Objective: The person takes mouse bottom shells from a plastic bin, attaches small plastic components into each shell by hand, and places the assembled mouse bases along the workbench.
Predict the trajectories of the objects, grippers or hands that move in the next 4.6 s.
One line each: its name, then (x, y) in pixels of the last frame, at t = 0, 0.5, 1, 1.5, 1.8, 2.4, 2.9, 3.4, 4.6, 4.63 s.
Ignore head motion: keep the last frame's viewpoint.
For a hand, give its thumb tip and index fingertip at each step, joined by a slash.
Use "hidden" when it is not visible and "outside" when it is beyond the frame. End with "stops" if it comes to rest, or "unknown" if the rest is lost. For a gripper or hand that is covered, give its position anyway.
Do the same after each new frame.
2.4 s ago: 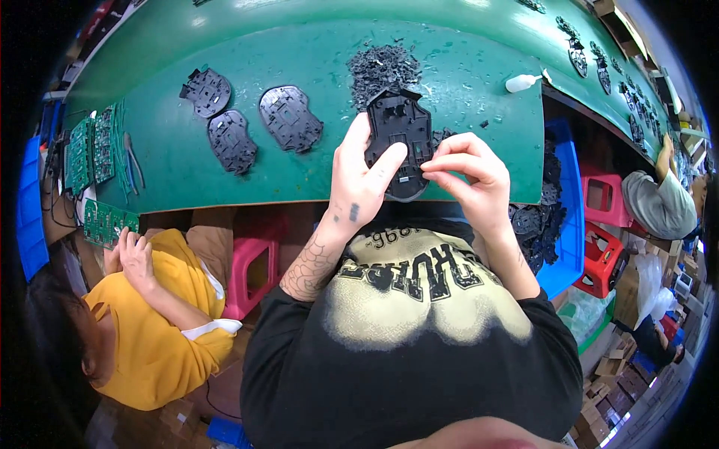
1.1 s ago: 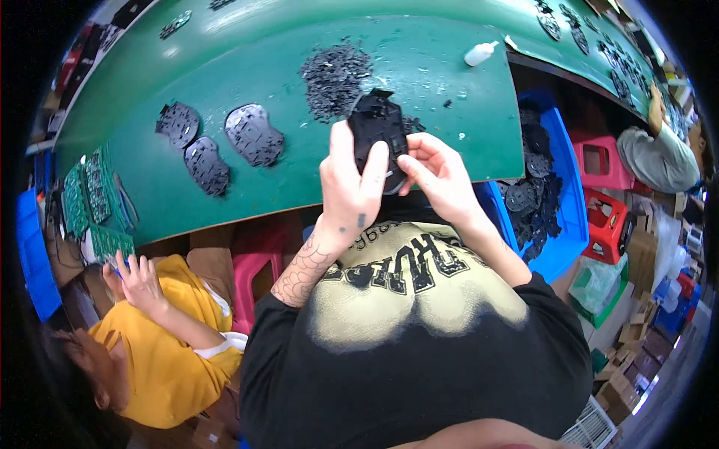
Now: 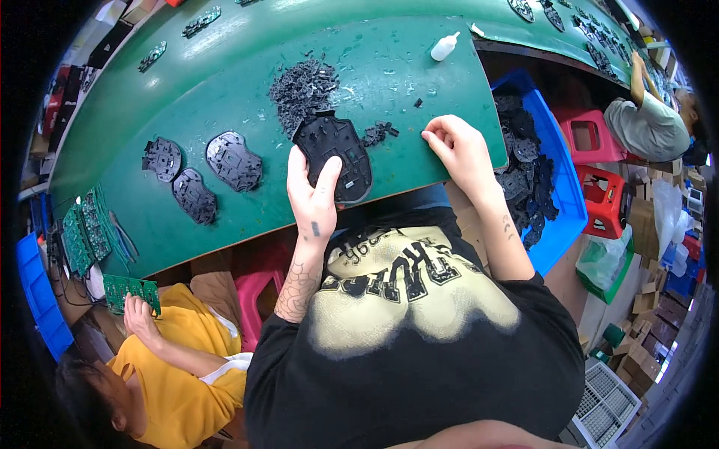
black mouse bottom shell: (335, 157) (339, 159) (340, 144) (424, 83) (492, 0) outside stops
black mouse bottom shell: (234, 161) (234, 161) (234, 161) (234, 161) (234, 161) (238, 168) (225, 178) (325, 168) outside (471, 0)
small black plastic component: (418, 103) (407, 95) (361, 138) hidden hidden hidden hidden hidden hidden hidden
left hand: (333, 158)/(325, 134) (336, 161)/(326, 136) (340, 146)/(324, 125) (334, 145)/(325, 113) (226, 171)/(208, 133) (229, 177)/(248, 122) (231, 172)/(224, 159) (312, 155)/(307, 135) (228, 195)/(204, 217) (232, 190)/(209, 213)
right hand: (427, 138)/(435, 135) (421, 102)/(417, 93) (369, 143)/(368, 130) (450, 79)/(448, 65) (508, 1)/(513, 2) outside (405, 133)/(406, 126) (396, 135)/(390, 132) outside outside

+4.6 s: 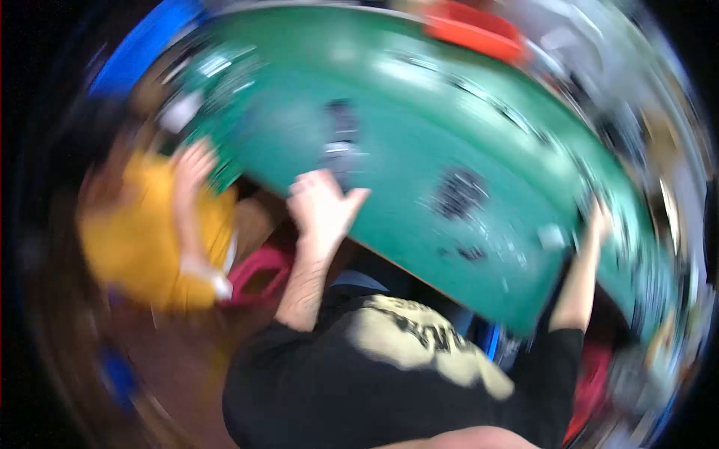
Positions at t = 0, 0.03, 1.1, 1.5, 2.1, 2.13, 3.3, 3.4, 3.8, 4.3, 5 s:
black mouse bottom shell: (340, 161) (340, 161) (344, 171) (388, 199) (467, 235) (470, 234) (570, 171) (564, 176) (571, 187) stops
black mouse bottom shell: (340, 119) (340, 119) (340, 119) (340, 119) (340, 119) (340, 119) (340, 119) (340, 119) (370, 145) (369, 156) (457, 215)
small black plastic component: hidden hidden hidden (509, 240) (500, 257) (501, 257) hidden hidden hidden hidden hidden
left hand: (360, 190)/(327, 181) (365, 191)/(333, 183) (345, 192)/(334, 161) (357, 193)/(358, 174) (461, 206)/(468, 206) (464, 206)/(471, 207) (383, 148)/(378, 125) (367, 157)/(366, 136) (355, 151)/(346, 135) (362, 140)/(351, 124) (450, 208)/(447, 192)
right hand: (592, 196)/(588, 197) (592, 199)/(585, 199) (496, 262)/(499, 256) (513, 242)/(512, 236) (508, 258)/(509, 249) (506, 258)/(508, 250) (573, 178)/(575, 175) (569, 175)/(571, 177) (583, 179)/(588, 182) (495, 265)/(497, 252) (468, 234)/(473, 228)

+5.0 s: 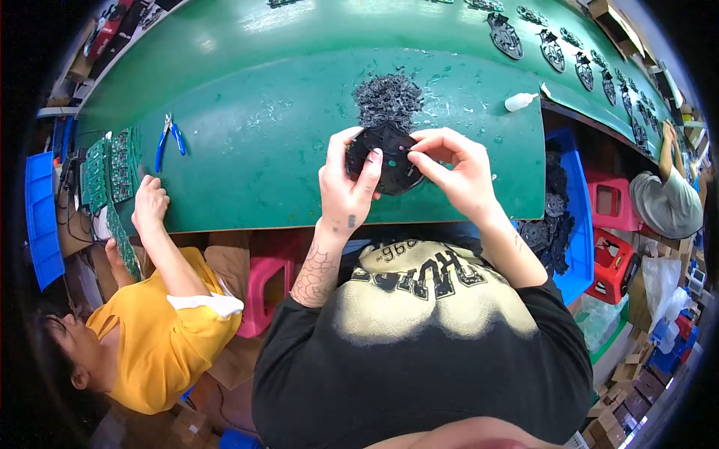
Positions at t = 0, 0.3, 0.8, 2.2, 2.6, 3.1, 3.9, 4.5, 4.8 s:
black mouse bottom shell: (384, 159) (401, 168) (458, 24) stops
left hand: (376, 150)/(364, 132) (389, 159)/(375, 126) (321, 189)/(311, 165) (342, 209)/(342, 201) (337, 207)/(339, 199) (335, 205)/(336, 198) stops
right hand: (415, 161)/(417, 151) (420, 154)/(413, 136) (453, 22)/(460, 26) outside outside outside outside outside outside

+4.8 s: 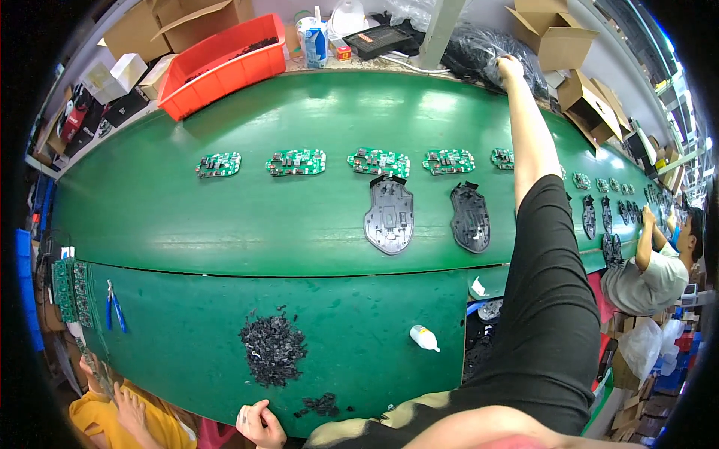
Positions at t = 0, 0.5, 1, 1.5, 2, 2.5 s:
clear plastic bag of black parts: (490, 56) (484, 57) (496, 73) stops
handful of small black plastic parts: hidden hidden (514, 72) (532, 60) (401, 296) (333, 363)
left hand: (263, 408)/(265, 404) (258, 406)/(261, 402) (255, 404)/(257, 399) (251, 403)/(253, 399) (263, 406)/(259, 397) (348, 404)/(300, 376)
right hand: (494, 55)/(497, 54) (505, 59)/(500, 54) (522, 66)/(518, 62) (542, 51)/(535, 45) (418, 266)/(393, 264) (333, 349)/(320, 344)

